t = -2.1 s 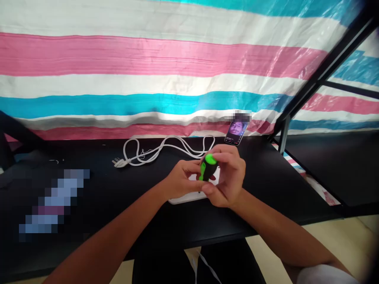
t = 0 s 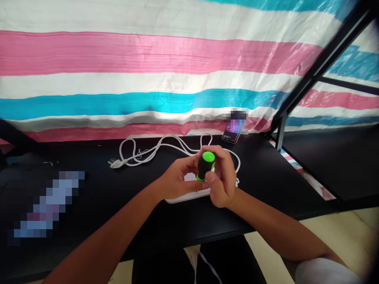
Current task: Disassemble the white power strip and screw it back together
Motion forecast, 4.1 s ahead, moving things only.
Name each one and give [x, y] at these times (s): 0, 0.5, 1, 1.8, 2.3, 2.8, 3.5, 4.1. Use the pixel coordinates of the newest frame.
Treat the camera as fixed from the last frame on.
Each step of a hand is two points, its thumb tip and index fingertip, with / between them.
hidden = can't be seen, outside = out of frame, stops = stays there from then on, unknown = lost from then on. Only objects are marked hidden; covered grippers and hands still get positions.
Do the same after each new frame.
left hand: [209, 188]/[203, 178] [201, 182]/[203, 178] [206, 186]/[207, 175] [208, 191]/[204, 178] [208, 189]/[205, 178] [207, 186]/[206, 177] stops
right hand: [205, 176]/[203, 151] [206, 169]/[206, 146] [201, 173]/[205, 146] [197, 173]/[202, 149] stops

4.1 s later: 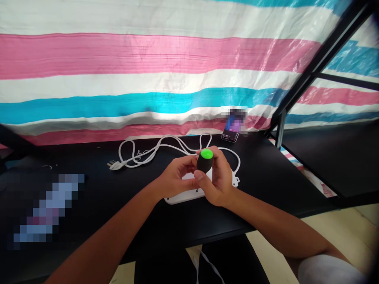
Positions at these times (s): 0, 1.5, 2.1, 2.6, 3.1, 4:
right hand: [196, 174]/[199, 156] [200, 174]/[202, 150] stops

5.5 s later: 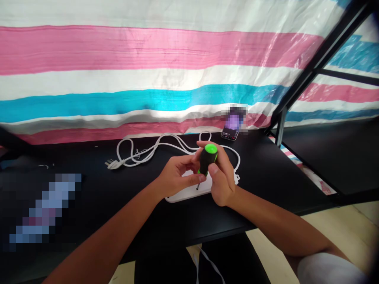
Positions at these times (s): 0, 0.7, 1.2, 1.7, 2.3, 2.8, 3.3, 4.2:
green and black screwdriver: [206, 162] [211, 159] [213, 162] [231, 157] [220, 165] [195, 161] [190, 162] [190, 162]
white power strip: [199, 186] [199, 186] [200, 189] [209, 185] [221, 184] [224, 181] [222, 182] [222, 183]
left hand: [208, 182]/[204, 171] [166, 178]/[165, 176] [167, 201]/[164, 192] [177, 198]/[173, 183] [196, 201]/[190, 184] [195, 201]/[190, 187] [192, 200]/[190, 185] [192, 200]/[187, 184]
right hand: [207, 167]/[199, 146] [211, 158]/[202, 152] [228, 148]/[207, 156] [260, 139]/[228, 159] [231, 151]/[216, 171] [196, 151]/[194, 153] [192, 146]/[186, 159] [194, 146]/[190, 152]

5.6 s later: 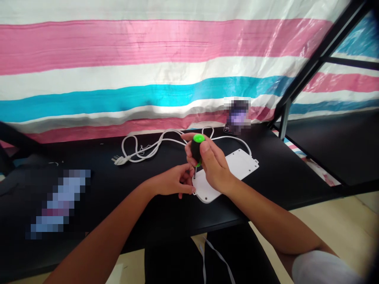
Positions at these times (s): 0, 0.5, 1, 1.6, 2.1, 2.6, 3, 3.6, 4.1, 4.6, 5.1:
green and black screwdriver: [197, 152] [200, 154] [202, 152] [198, 156] [202, 154] [205, 154] [205, 152] [214, 155] [222, 154] [198, 160] [215, 153]
right hand: [201, 143]/[188, 143] [208, 142]/[193, 141] [203, 147]/[199, 143] [206, 141]/[190, 149] [213, 135]/[193, 148] [216, 133]/[197, 143] [213, 135]/[195, 136] [215, 136]/[210, 145] [227, 134]/[220, 148] [205, 149]/[195, 149] [231, 133]/[215, 140]

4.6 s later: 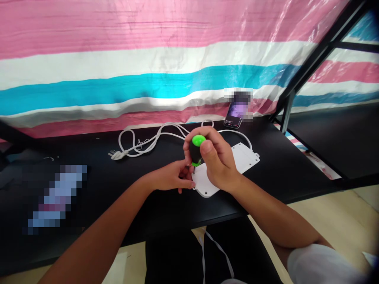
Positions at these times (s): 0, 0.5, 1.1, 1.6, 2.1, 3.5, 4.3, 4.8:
green and black screwdriver: [197, 153] [214, 146] [216, 144] [199, 147] [200, 142] [201, 158] [202, 156] [204, 163]
white power strip: [227, 169] [226, 169] [226, 170] [227, 169] [226, 170] [219, 163] [222, 164] [226, 167]
left hand: [198, 187]/[192, 176] [198, 187]/[191, 175] [198, 187]/[191, 175] [198, 187]/[192, 175] [197, 187]/[191, 175] [188, 172]/[186, 163] [190, 174]/[190, 168] [190, 176]/[192, 166]
right hand: [204, 140]/[193, 141] [232, 123]/[215, 132] [231, 126]/[217, 132] [206, 135]/[197, 130] [211, 124]/[191, 127] [207, 144]/[197, 146] [203, 141]/[194, 148] [215, 137]/[195, 169]

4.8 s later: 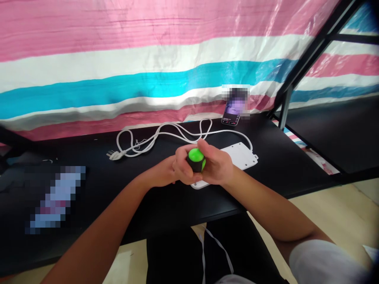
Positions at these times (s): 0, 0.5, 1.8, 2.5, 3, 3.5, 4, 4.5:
right hand: [206, 135]/[188, 168] [204, 126]/[190, 166] [203, 136]/[195, 148] [198, 143]/[186, 154] [201, 137]/[188, 159] [201, 142]/[183, 166] [208, 129]/[189, 157] [203, 137]/[192, 148]

